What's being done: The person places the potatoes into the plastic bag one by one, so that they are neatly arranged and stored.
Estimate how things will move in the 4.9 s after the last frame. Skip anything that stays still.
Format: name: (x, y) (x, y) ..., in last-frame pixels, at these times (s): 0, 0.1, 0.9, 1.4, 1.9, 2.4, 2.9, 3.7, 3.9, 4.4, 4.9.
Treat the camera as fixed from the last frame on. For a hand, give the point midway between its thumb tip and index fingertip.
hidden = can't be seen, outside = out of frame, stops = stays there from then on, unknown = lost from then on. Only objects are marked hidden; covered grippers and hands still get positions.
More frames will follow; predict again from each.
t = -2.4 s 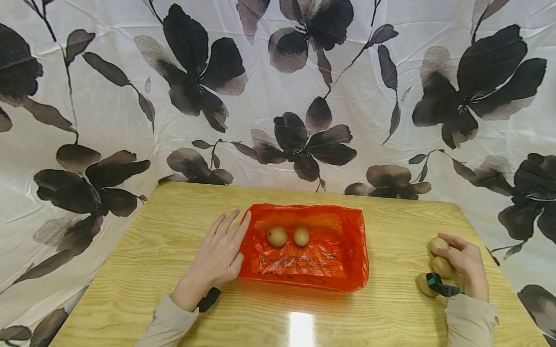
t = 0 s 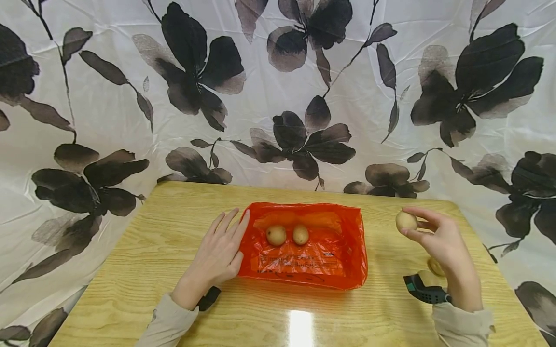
small yellow-brown potato: (406, 223) (402, 223) (368, 223) (351, 214) (336, 217) (323, 223) (320, 231) hidden hidden hidden (325, 235)
right hand: (392, 217) (389, 218) (354, 220) (336, 211) (321, 214) (310, 220) (312, 229) (310, 233) (309, 234) (311, 233) (313, 225)

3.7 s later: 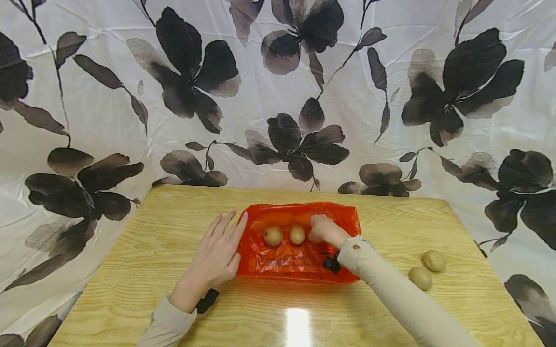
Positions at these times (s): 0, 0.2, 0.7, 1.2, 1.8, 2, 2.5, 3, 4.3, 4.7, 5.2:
small yellow-brown potato: (420, 279) (420, 279) (420, 279) (420, 279) (420, 279) (420, 279) (420, 279) (420, 279) (415, 278) (411, 278) (403, 275)
right hand: (306, 233) (305, 234) (307, 233) (309, 225) (334, 222) (354, 224) (389, 232) (411, 250) (401, 281) (397, 280) (389, 278)

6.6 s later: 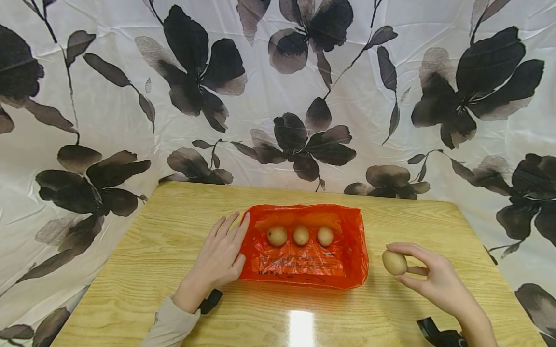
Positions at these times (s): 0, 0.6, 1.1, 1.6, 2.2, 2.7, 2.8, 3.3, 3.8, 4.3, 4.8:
small yellow-brown potato: (394, 262) (381, 251) (364, 241) (343, 235) (319, 232) (301, 241) (299, 242) (291, 247) (288, 256) stops
right hand: (381, 262) (368, 252) (352, 242) (331, 236) (309, 232) (294, 240) (291, 241) (283, 246) (279, 254) (277, 258) (280, 253)

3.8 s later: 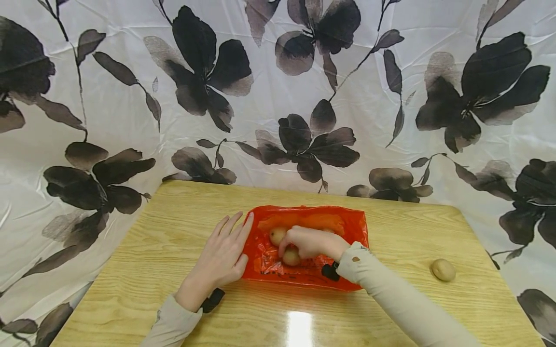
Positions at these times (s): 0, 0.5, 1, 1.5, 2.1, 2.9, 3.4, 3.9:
right hand: (282, 254) (279, 258) (283, 253) (284, 247) (292, 238) (323, 226) (359, 217) (389, 216)

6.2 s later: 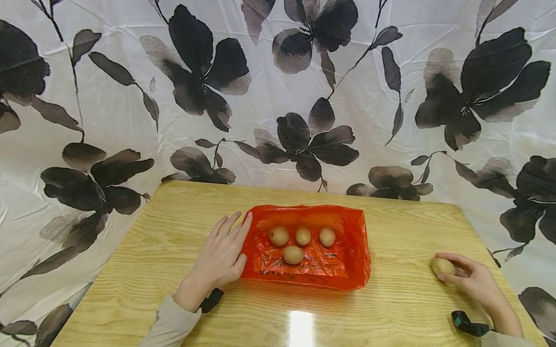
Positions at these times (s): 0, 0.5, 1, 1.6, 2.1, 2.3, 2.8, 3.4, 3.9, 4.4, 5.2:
small yellow-brown potato: (443, 268) (439, 264) (432, 261) (422, 259) (411, 258) (407, 257) (399, 253) (386, 246) (368, 237) (349, 229) (325, 232)
right hand: (425, 262) (421, 257) (415, 255) (405, 254) (393, 254) (389, 254) (381, 251) (369, 243) (350, 235) (331, 227) (309, 235)

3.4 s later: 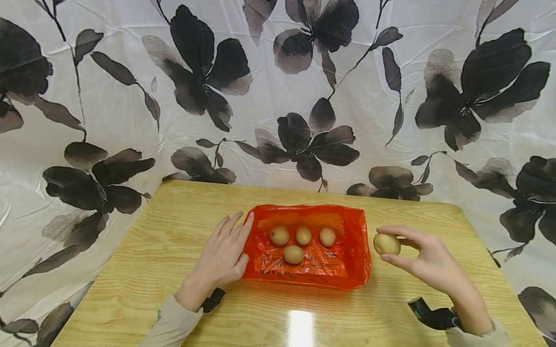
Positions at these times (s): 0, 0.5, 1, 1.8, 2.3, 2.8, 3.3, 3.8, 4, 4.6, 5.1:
small yellow-brown potato: (387, 245) (369, 236) (350, 228) (326, 231) (319, 239) (317, 249) (316, 255) (315, 256) (315, 256) (318, 257) (320, 256)
right hand: (370, 242) (351, 235) (331, 226) (310, 235) (306, 242) (306, 252) (310, 250) stops

